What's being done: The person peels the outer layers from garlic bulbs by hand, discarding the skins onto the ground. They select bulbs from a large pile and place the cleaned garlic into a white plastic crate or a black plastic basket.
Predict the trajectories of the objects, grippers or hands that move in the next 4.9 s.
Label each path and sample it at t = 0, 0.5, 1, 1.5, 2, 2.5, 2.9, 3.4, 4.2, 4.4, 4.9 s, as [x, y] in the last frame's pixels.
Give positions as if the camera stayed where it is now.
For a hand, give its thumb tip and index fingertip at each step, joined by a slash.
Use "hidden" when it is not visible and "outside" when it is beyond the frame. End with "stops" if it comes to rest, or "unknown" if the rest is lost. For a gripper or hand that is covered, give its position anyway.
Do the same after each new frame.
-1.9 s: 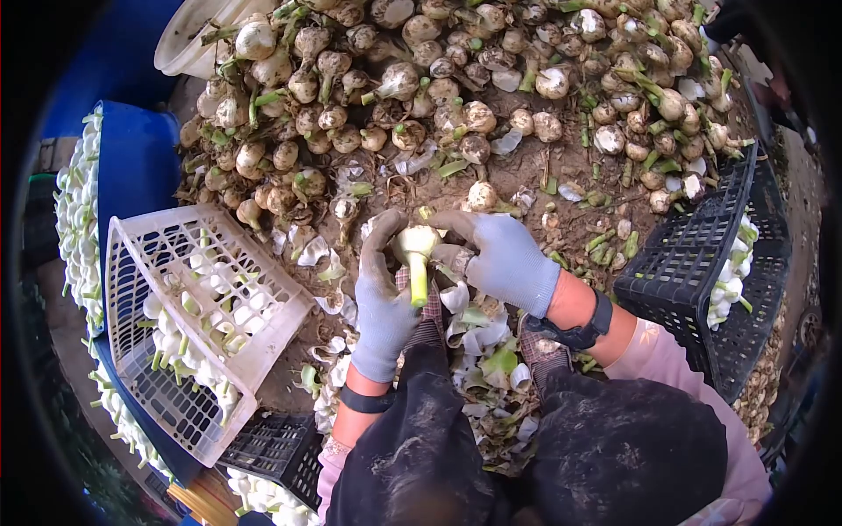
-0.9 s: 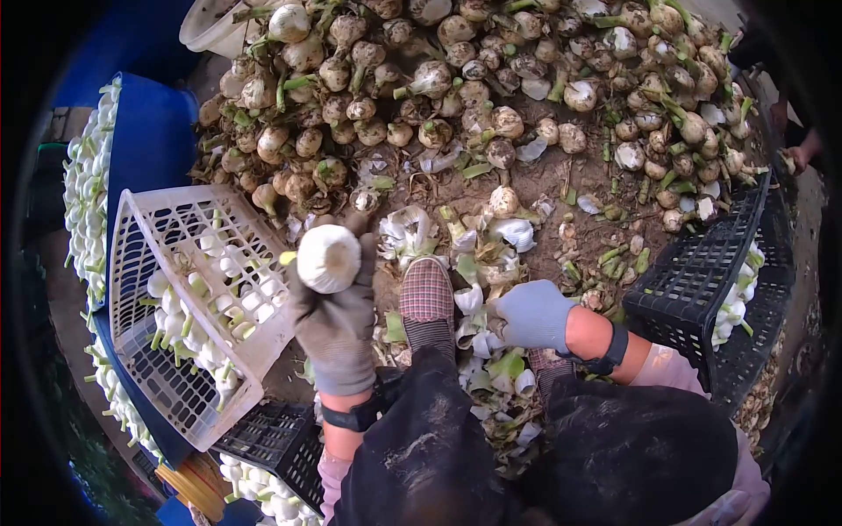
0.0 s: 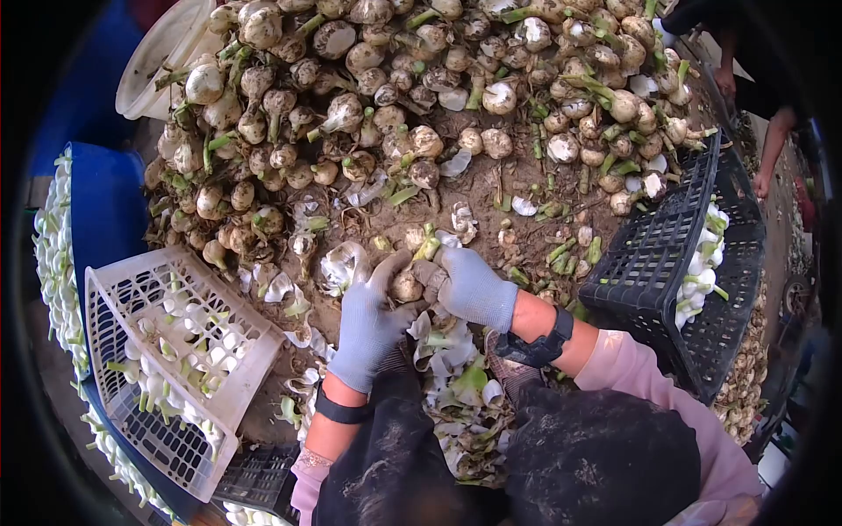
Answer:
garlic bulb: [407, 283] [382, 271] [392, 302] [112, 425] hidden hidden hidden hidden hidden hidden hidden
garlic bulb: hidden hidden hidden [430, 268] [397, 278] [387, 274] [379, 266] [344, 302] hidden hidden hidden
garlic bulb: hidden hidden hidden hidden hidden hidden hidden [595, 224] [387, 277] [395, 287] [392, 291]
left hand: [426, 304]/[401, 252] [381, 283]/[373, 245] [373, 278]/[384, 274] [167, 382]/[173, 310] [410, 292]/[388, 246] [376, 288]/[371, 243] [372, 269]/[367, 242] [291, 285]/[324, 257] [425, 294]/[389, 238] [419, 294]/[384, 244] [425, 312]/[388, 252]
right hand: [414, 267]/[427, 271] [416, 277]/[410, 248] [423, 304]/[417, 285] [454, 281]/[433, 260] [413, 253]/[412, 249] [428, 269]/[430, 266] [414, 276]/[403, 269] [447, 359]/[447, 348] [429, 251]/[425, 243] [410, 261]/[418, 272] [412, 262]/[410, 268]

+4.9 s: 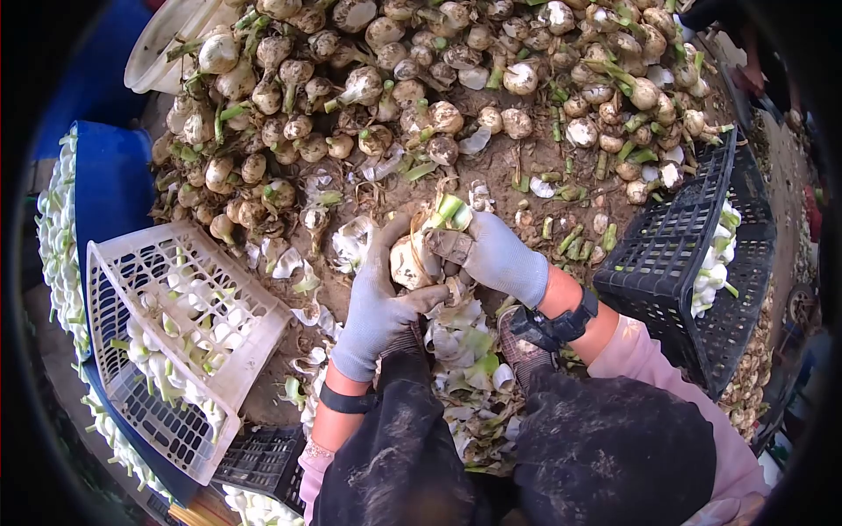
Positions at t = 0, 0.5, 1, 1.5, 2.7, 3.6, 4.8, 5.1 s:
garlic bulb: [413, 262] [390, 252] [398, 267] [172, 286] hidden hidden hidden hidden
garlic bulb: hidden hidden hidden hidden [377, 237] [398, 286] [401, 277] [417, 287]
left hand: [443, 288]/[406, 225] [350, 258]/[393, 221] [405, 260]/[403, 235] [184, 310]/[195, 249] [403, 256]/[363, 204] [428, 312]/[373, 233] [390, 269]/[386, 247] [410, 297]/[408, 277]
right hand: [431, 235]/[428, 242] [432, 255]/[435, 230] [433, 282]/[435, 273] [493, 324]/[490, 299] [378, 216]/[382, 214] [428, 282]/[415, 256] [427, 295]/[419, 278] [470, 254]/[454, 227]

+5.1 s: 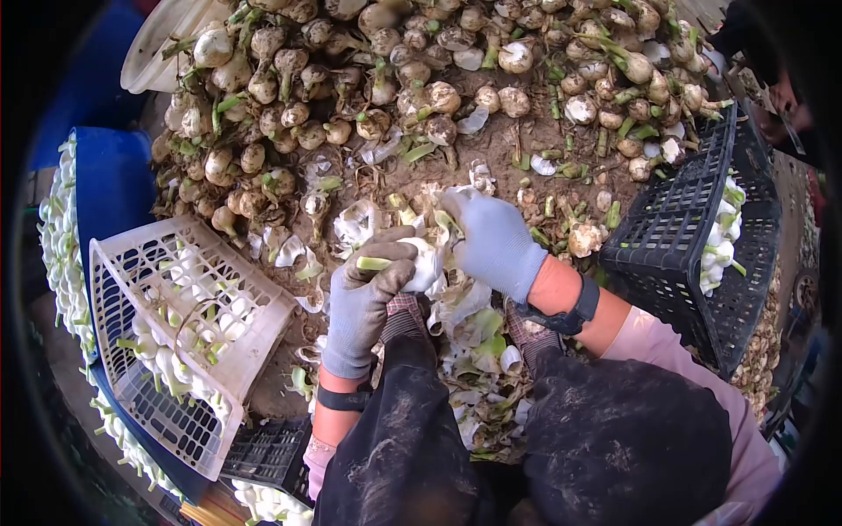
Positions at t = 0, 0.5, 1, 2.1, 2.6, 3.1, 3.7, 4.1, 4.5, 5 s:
garlic bulb: [418, 264] [419, 271] [414, 253] [388, 235] [110, 364] hidden hidden hidden hidden hidden
garlic bulb: [585, 238] [585, 238] [585, 238] [585, 238] [540, 234] [479, 231] [386, 215] [391, 208] [396, 221] [198, 240]
left hand: [410, 273]/[408, 254] [411, 280]/[398, 267] [403, 274]/[391, 264] [375, 233]/[373, 224] [148, 410]/[138, 325] [470, 274]/[448, 204] [397, 236]/[386, 193] [418, 241]/[386, 195] [406, 214]/[397, 201] [168, 286]/[182, 237]
right hand: [471, 231]/[454, 204] [441, 221]/[436, 202] [448, 219]/[443, 202] [425, 247]/[427, 227] [558, 229]/[560, 192] [504, 227]/[500, 209] [432, 214]/[442, 214] [428, 215]/[420, 208] [441, 233]/[443, 221] [486, 276]/[473, 242]

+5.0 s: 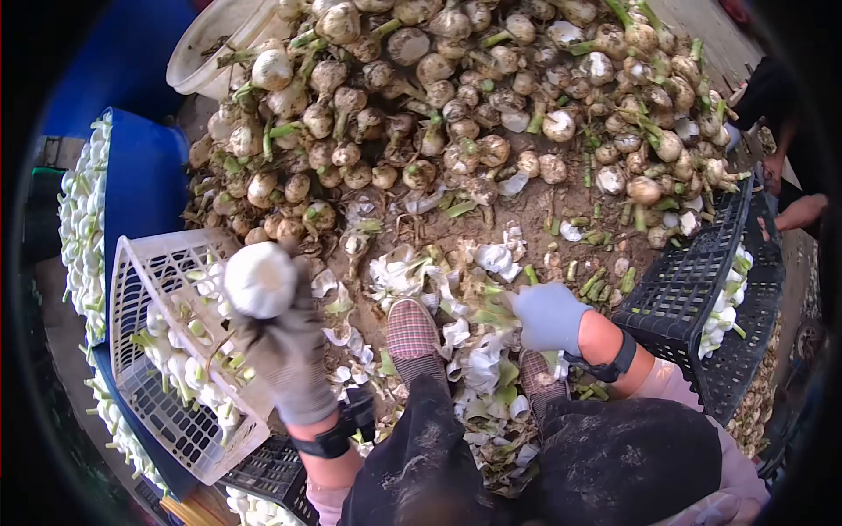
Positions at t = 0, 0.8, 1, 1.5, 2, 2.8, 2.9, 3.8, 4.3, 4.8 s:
garlic bulb: hidden [447, 293] [452, 295] [451, 282] [439, 325] [282, 298] [137, 367] hidden hidden hidden
garlic bulb: [643, 189] [643, 189] [643, 189] [643, 189] [643, 189] [643, 189] [643, 189] [464, 296] [454, 287] [447, 299]
left hand: [212, 310]/[231, 264] [459, 309]/[443, 265] [461, 321]/[443, 267] [459, 315]/[431, 251] [417, 272]/[429, 264] [242, 324]/[262, 273] [165, 383]/[172, 311] [479, 312]/[453, 264] [450, 285]/[458, 260] [454, 292]/[446, 277]
right hand: [511, 334]/[503, 301] [467, 274]/[465, 263] [469, 280]/[472, 300] [473, 290]/[470, 261] [470, 344]/[460, 328] [518, 349]/[492, 325] [535, 288]/[512, 263] [470, 280]/[466, 293] [477, 298]/[475, 273] [495, 297]/[486, 278]

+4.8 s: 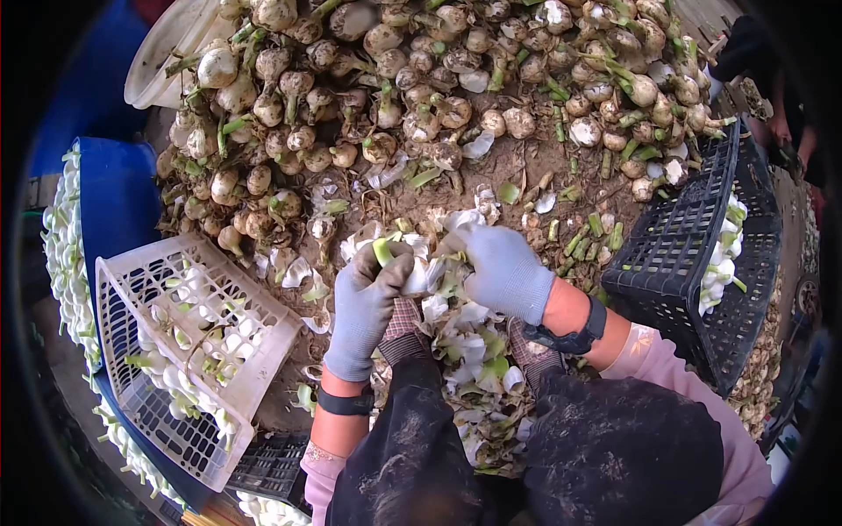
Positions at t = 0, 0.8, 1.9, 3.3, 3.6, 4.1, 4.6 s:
garlic bulb: hidden hidden hidden [350, 79] [409, 255] [413, 271] [393, 252]
left hand: [416, 264]/[408, 249] [415, 277]/[399, 266] [415, 290]/[412, 274] [341, 180]/[317, 148] [428, 269]/[387, 215] [433, 290]/[404, 239] [387, 261]/[376, 232]
right hand: [465, 265]/[454, 245] [432, 253]/[433, 247] [455, 278]/[451, 262] [356, 90]/[347, 48] [411, 231]/[416, 221] [443, 254]/[443, 270] [431, 258]/[424, 252]

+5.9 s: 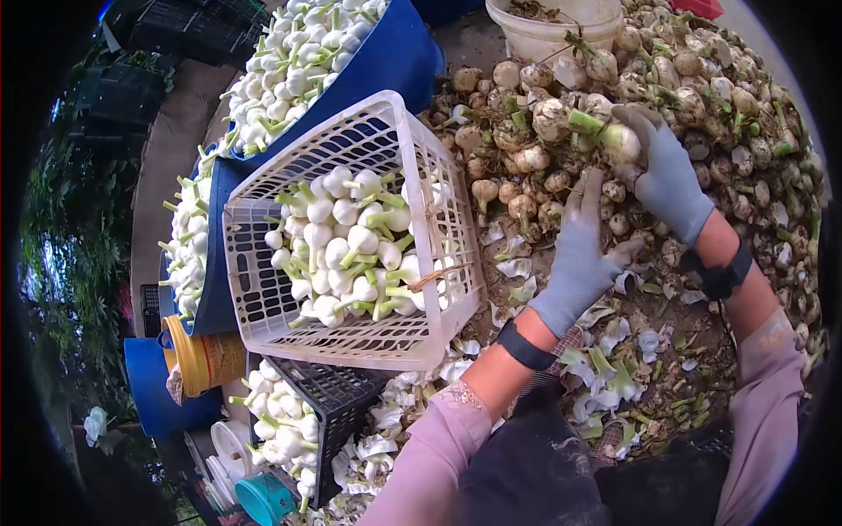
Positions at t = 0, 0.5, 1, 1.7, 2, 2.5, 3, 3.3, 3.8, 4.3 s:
large garlic bulb: [620, 142] [617, 330] [615, 345] [607, 352] [597, 363] [590, 337] [601, 334] [616, 358] hidden hidden
heap of garlic skins: [605, 375] [605, 375] [605, 375] [605, 375] [605, 375] [605, 375] [605, 375] [605, 375] [553, 483] [609, 436]
left hand: [630, 232]/[599, 183] [615, 355]/[620, 307] [617, 342]/[626, 314] [611, 358]/[607, 330] [611, 343]/[614, 340] [583, 299]/[608, 305] [604, 357]/[599, 337] [600, 374]/[602, 353] [591, 307]/[594, 271] [614, 282]/[616, 262]
right hand: [627, 165]/[618, 114] [653, 311]/[635, 313] [634, 358]/[637, 351] [615, 369]/[605, 367] [641, 366]/[646, 361] [624, 364]/[632, 330] [621, 352]/[625, 336] [630, 354]/[632, 337] [551, 465]/[539, 456] [689, 222]/[687, 212]

